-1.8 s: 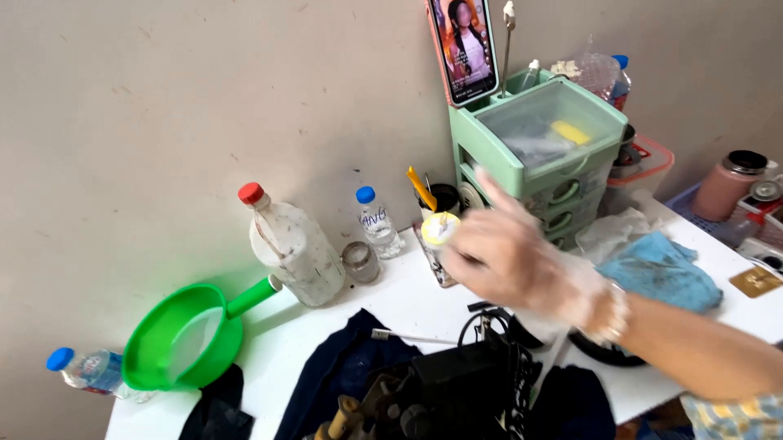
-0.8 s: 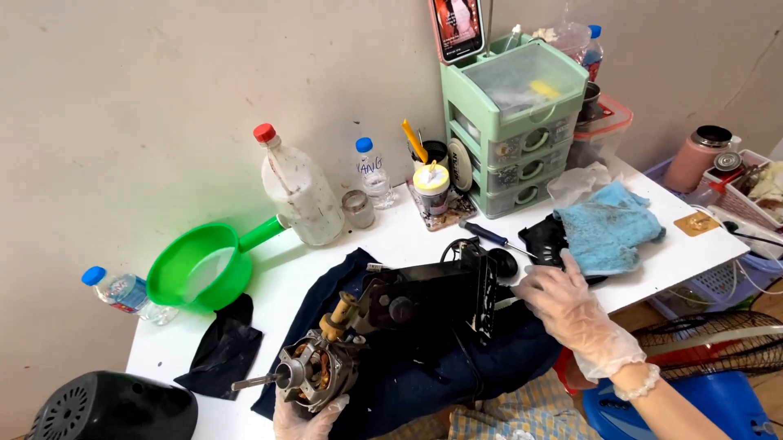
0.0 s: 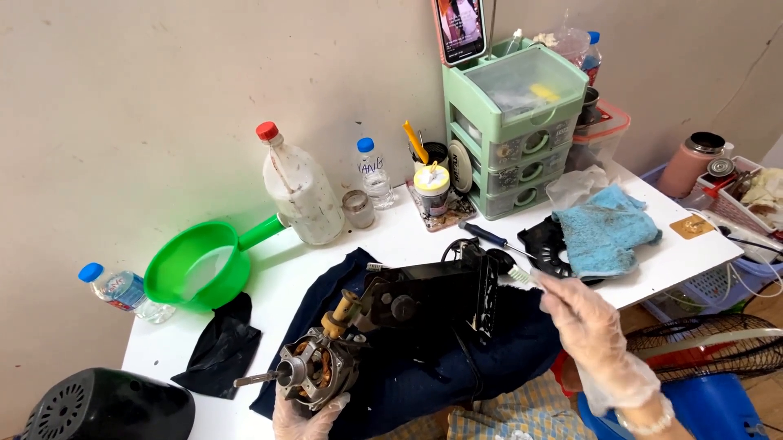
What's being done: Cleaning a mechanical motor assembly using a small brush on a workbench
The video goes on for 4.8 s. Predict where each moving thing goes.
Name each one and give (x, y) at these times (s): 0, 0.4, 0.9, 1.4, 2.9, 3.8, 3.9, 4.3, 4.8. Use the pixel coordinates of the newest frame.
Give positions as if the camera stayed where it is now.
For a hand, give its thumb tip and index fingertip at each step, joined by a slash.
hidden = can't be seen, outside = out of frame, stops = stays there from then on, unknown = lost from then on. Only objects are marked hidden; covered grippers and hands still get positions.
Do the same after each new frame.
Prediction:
white toothbrush: (547, 291) (550, 331) (585, 340) (578, 341) (586, 344) (570, 329) (573, 336) (540, 328) (536, 322)
right hand: (547, 306)/(540, 280) (550, 344)/(549, 337) (575, 339)/(566, 334) (567, 343)/(563, 329) (575, 344)/(573, 330) (566, 336)/(558, 312) (571, 334)/(561, 318) (539, 330)/(524, 318) (528, 319)/(517, 311)

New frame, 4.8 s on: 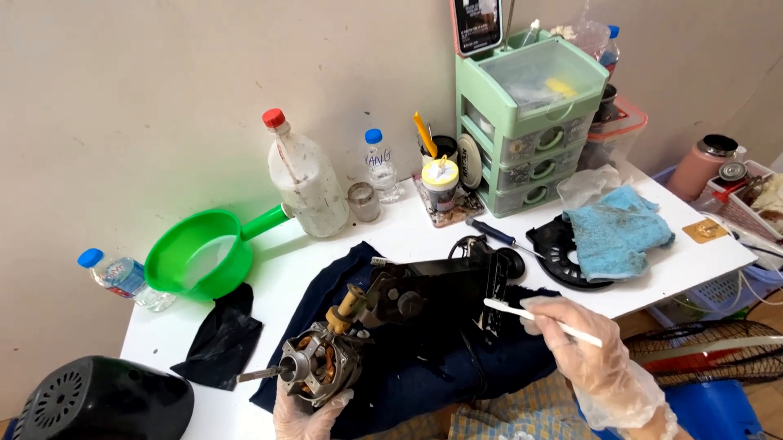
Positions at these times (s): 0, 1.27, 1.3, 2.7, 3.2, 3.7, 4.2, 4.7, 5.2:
white toothbrush: (543, 321) (535, 320) (538, 313) (532, 337) (537, 340) (529, 339) (548, 335) (545, 313) (540, 315)
right hand: (539, 319)/(527, 310) (535, 322)/(521, 313) (539, 315)/(527, 302) (531, 333)/(521, 327) (537, 336)/(524, 327) (531, 334)/(518, 330) (538, 333)/(523, 329) (535, 316)/(524, 310) (534, 316)/(521, 310)

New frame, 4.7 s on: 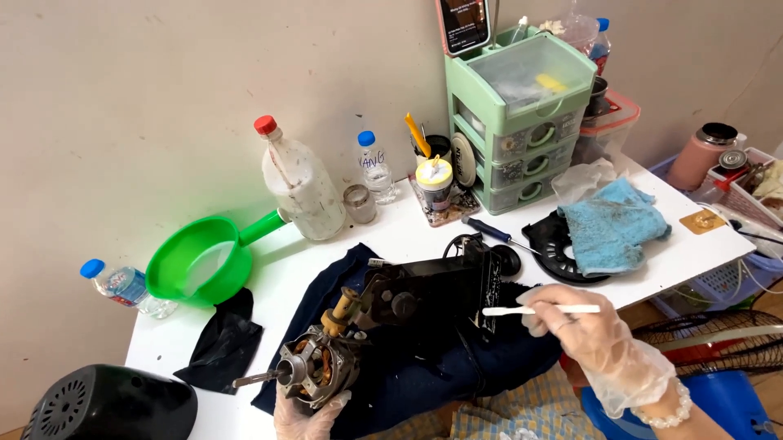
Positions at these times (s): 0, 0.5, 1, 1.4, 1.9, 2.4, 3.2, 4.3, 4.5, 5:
white toothbrush: (541, 310) (535, 313) (528, 315) (536, 316) (536, 318) (522, 327) (517, 329) (529, 322) (520, 329) (521, 328)
right hand: (531, 314)/(519, 308) (530, 314)/(517, 309) (521, 314)/(511, 309) (529, 321)/(517, 315) (531, 318)/(519, 311) (522, 325)/(509, 317) (519, 325)/(507, 321) (529, 320)/(517, 313) (521, 324)/(509, 317) (521, 323)/(509, 318)

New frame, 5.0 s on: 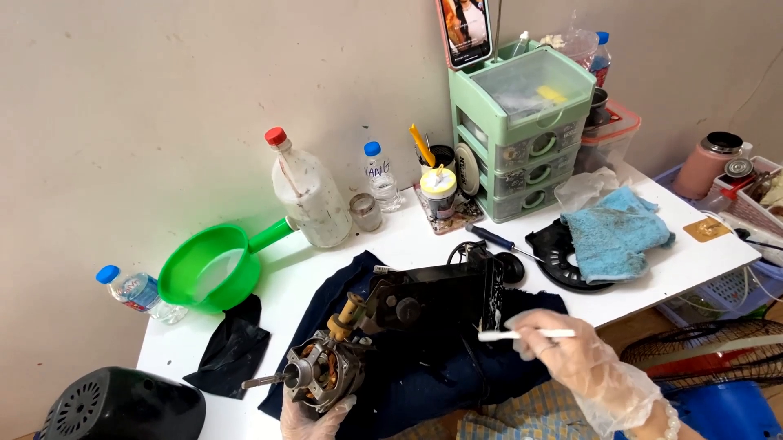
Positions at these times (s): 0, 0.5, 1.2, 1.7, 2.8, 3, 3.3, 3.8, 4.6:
white toothbrush: (526, 334) (532, 329) (549, 315) (552, 314) (539, 317) (539, 316) (541, 313) (568, 306) (545, 309)
right hand: (526, 329)/(515, 324) (530, 326)/(518, 321) (542, 318)/(530, 307) (547, 318)/(533, 307) (534, 326)/(519, 316) (536, 316)/(524, 312) (534, 318)/(522, 310) (567, 305)/(552, 298) (564, 304)/(594, 333)

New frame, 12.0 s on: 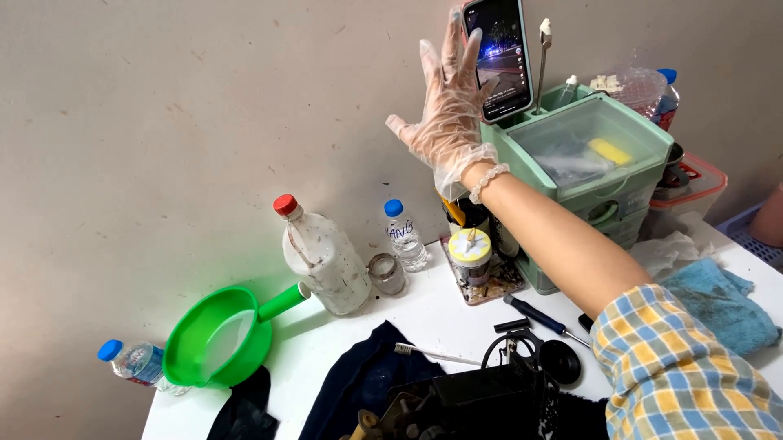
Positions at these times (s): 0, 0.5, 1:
right hand: (389, 124)/(424, 42) (400, 197)/(415, 104) outside/(613, 430)

